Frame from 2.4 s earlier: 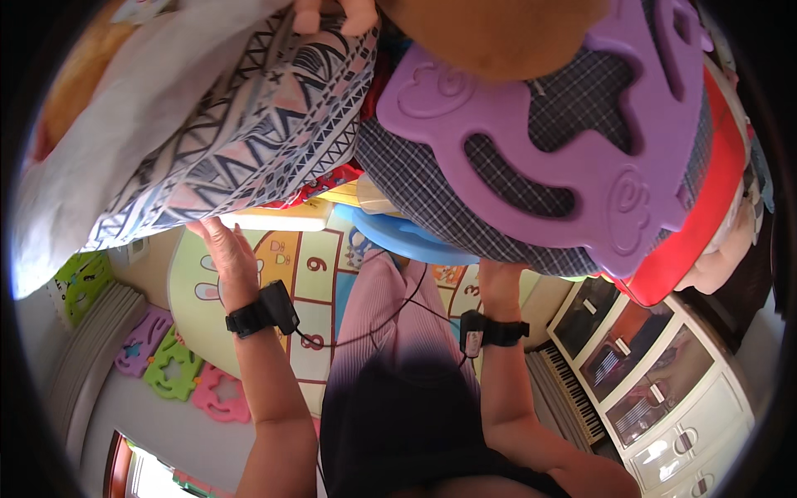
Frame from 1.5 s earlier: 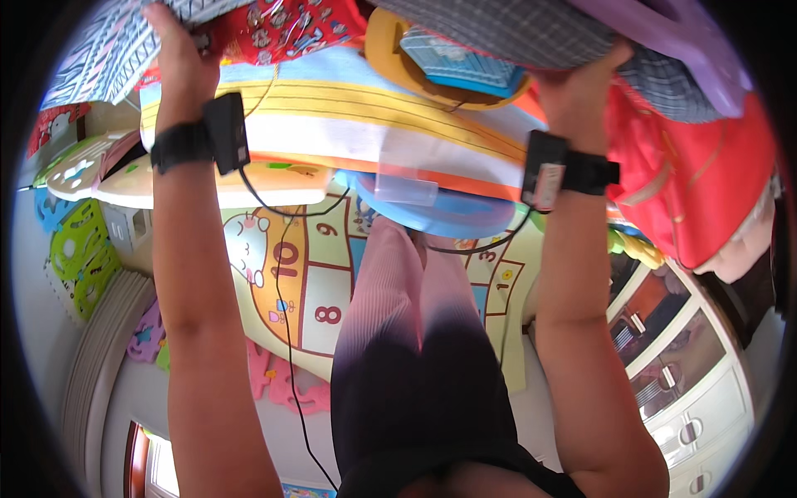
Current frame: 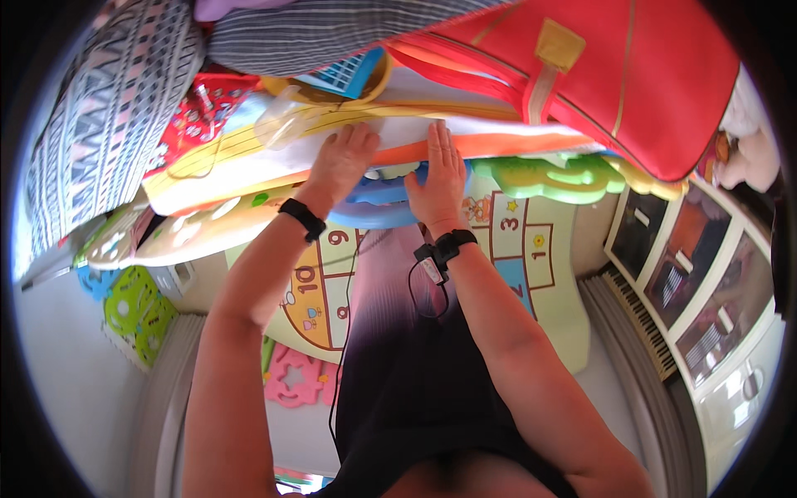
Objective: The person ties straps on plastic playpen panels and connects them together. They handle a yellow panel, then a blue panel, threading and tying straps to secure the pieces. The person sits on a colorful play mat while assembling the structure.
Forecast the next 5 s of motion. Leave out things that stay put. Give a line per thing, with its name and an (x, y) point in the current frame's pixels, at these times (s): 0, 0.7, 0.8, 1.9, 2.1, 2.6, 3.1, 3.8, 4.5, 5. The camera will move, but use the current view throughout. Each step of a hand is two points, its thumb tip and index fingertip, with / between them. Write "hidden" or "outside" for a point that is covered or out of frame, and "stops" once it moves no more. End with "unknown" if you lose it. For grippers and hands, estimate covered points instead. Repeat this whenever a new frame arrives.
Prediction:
blue plastic playpen panel: (380, 202) (387, 192) (390, 192) (423, 190) (425, 186) (421, 187) (420, 188) (403, 194) (396, 210) (391, 217)
green plastic playpen panel: (548, 177) (548, 177) (548, 177) (552, 201) (553, 200) (553, 199) (553, 203) (519, 195) (500, 203) (497, 216)
left hand: (366, 159)/(372, 142) (336, 122)/(343, 94) (338, 128)/(347, 100) (429, 143)/(446, 135) (431, 126)/(440, 117) (416, 156)/(417, 155) (407, 173)/(416, 168) (397, 121)/(388, 113) (384, 109)/(380, 103) (406, 83)/(425, 87)
right hand: (414, 173)/(436, 123) (409, 169)/(414, 171) (408, 176)/(412, 182) (406, 220)/(415, 213) (407, 220)/(415, 214) (407, 222)/(415, 215) (408, 228)/(416, 220) (415, 245)/(414, 243) (418, 265)/(419, 262) (417, 269)/(415, 270)

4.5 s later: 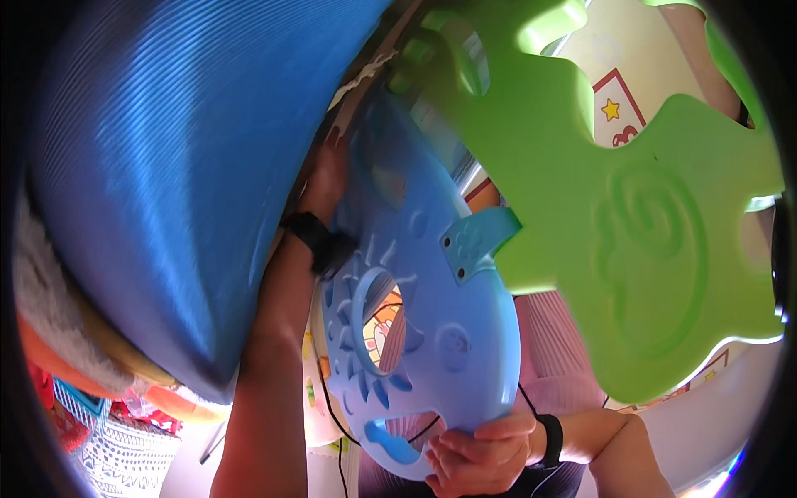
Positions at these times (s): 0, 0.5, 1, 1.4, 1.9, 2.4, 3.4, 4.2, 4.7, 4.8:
blue plastic playpen panel: (417, 305) (428, 298) (430, 303) (431, 309) (430, 329) (438, 347) (402, 373) (347, 326) (377, 418) (380, 393)
green plastic playpen panel: (610, 199) (617, 226) (616, 230) (643, 218) (734, 259) hidden (677, 93) (603, 90) (773, 240) (766, 266)
white tie strap: (359, 80) (339, 98) (350, 77) (373, 98) (367, 103) (388, 98) (371, 243) (316, 250) (339, 234) (330, 241)
left hand: (329, 130)/(328, 121) (315, 78)/(343, 55) (345, 73)/(370, 57) (382, 103)/(403, 97) (387, 138)/(366, 108) (369, 72)/(364, 94) (365, 255)/(364, 293) (325, 276)/(332, 302) (356, 305)/(358, 284) (339, 295)/(326, 243)
right hand: (433, 472)/(437, 462) (436, 473)/(437, 469) (427, 466)/(427, 462) (425, 466)/(431, 458) (412, 447)/(417, 447) (402, 456)/(413, 455) (513, 280)/(511, 278) (426, 195)/(407, 182) (391, 426)/(382, 410) (402, 426)/(392, 415)

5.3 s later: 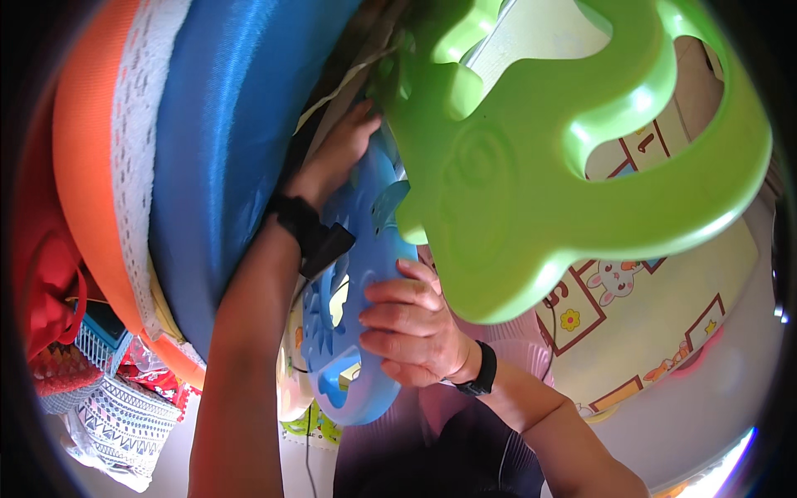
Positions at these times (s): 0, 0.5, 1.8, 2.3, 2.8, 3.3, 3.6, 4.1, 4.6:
blue plastic playpen panel: (359, 280) (362, 268) (365, 263) (361, 272) (359, 269) (362, 266) (344, 264) (323, 329) (337, 317)
green plastic playpen panel: (560, 137) (566, 153) (558, 149) (557, 128) (552, 132) (554, 129) (555, 96) (526, 81) (532, 83)
white tie strap: (342, 85) (313, 126) (331, 112) (327, 118) (327, 116) (340, 103) (340, 131) (313, 165) (322, 179)
left hand: (373, 119)/(370, 101) (367, 105)/(360, 87) (353, 132)/(360, 123) (387, 149)/(376, 144) (363, 129)/(357, 111) (356, 136)/(366, 122) (333, 196)/(337, 177) (320, 276)/(317, 221) (305, 304)/(318, 262)
right hand: (377, 360)/(371, 343) (394, 372)/(379, 353) (392, 359)/(379, 346) (393, 366)/(378, 345) (391, 365)/(378, 346) (388, 365)/(374, 344) (360, 342)/(345, 324) (336, 307)/(328, 263) (342, 302)/(318, 270)

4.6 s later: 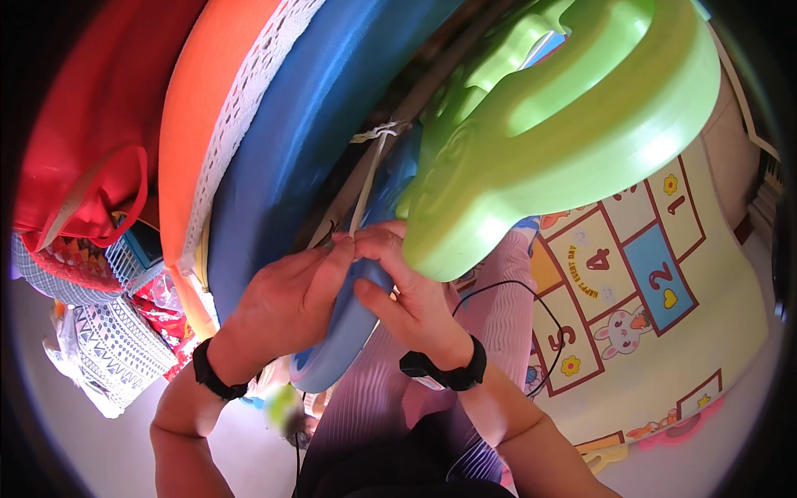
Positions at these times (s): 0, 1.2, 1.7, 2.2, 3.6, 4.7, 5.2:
blue plastic playpen panel: (355, 293) (336, 292) (318, 297) (342, 287) (378, 295) (381, 302) (390, 291)
green plastic playpen panel: (554, 124) (519, 100) (491, 104) (521, 88) (561, 117) (577, 126) (584, 133)
white tie strap: (370, 174) (374, 174) (357, 175) (354, 177) (365, 203) (392, 187) (392, 176)
left hand: (330, 278)/(351, 241) (364, 155)/(367, 145) (332, 219)/(346, 180) (330, 246)/(336, 236) (352, 250)/(356, 229) (342, 236)/(356, 186) (345, 221)/(366, 189)
right hand: (363, 282)/(349, 247) (354, 281)/(357, 254) (350, 272)/(344, 240) (383, 255)/(394, 221) (435, 177)/(418, 170) (458, 178)/(443, 175) (457, 181)/(448, 176)

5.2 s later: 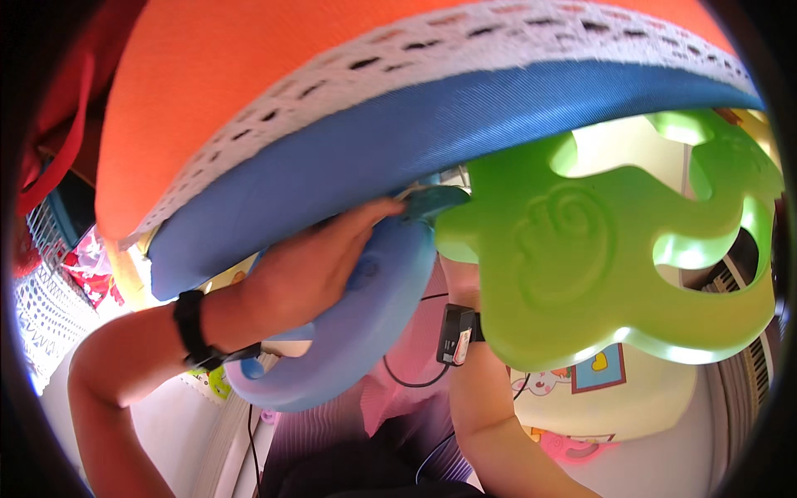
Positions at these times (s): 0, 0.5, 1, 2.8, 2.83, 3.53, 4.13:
blue plastic playpen panel: (367, 305) (345, 281) (333, 263) (292, 214) (291, 217) (324, 255) (315, 240)
green plastic playpen panel: (616, 237) (612, 201) (597, 181) (544, 32) (542, 35) (655, 165) (667, 140)
white tie strap: (417, 188) (383, 233) (240, 285) (441, 160) (441, 159) (426, 195) (438, 216)
left hand: (356, 235)/(395, 204) (272, 308)/(307, 304) (275, 344)/(254, 315) (251, 287)/(207, 280) (251, 289)/(207, 282) (305, 276)/(251, 262) (301, 263)/(253, 251)
right hand: (476, 213)/(466, 202) (517, 219)/(514, 209) (508, 216)/(514, 209) (304, 221)/(368, 214) (304, 224)/(367, 214) (399, 228)/(393, 235) (423, 254)/(412, 250)

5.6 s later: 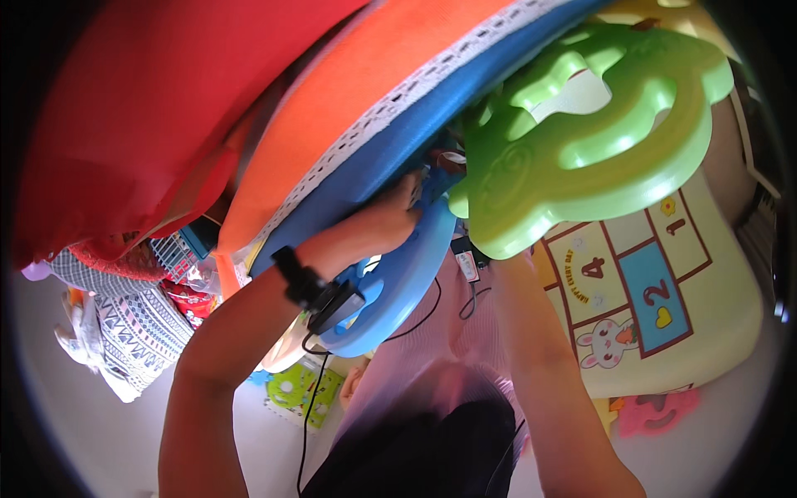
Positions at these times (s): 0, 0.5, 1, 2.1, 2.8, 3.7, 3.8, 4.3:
blue plastic playpen panel: (398, 268) (404, 270) (411, 271) (387, 253) (358, 223) (392, 248) (400, 247) (417, 270)
green plastic playpen panel: (585, 137) (592, 129) (600, 135) (572, 114) (462, 92) (566, 111) stops
white tie strap: (421, 184) (452, 160) hidden (348, 234) hidden (338, 258) (339, 265) (380, 248)
left hand: (422, 211)/(418, 172) (443, 182)/(460, 166) (414, 197)/(428, 174) (353, 290)/(344, 247) (336, 262)/(305, 259) (325, 279)/(325, 277) (320, 291)/(317, 286) (364, 263)/(363, 272)
right hand: (450, 170)/(443, 164) (467, 171)/(461, 163) (461, 198)/(456, 190) (461, 233)/(450, 241) (403, 213)/(392, 221) (393, 236)/(391, 227) (402, 225)/(398, 219) (413, 224)/(403, 222)

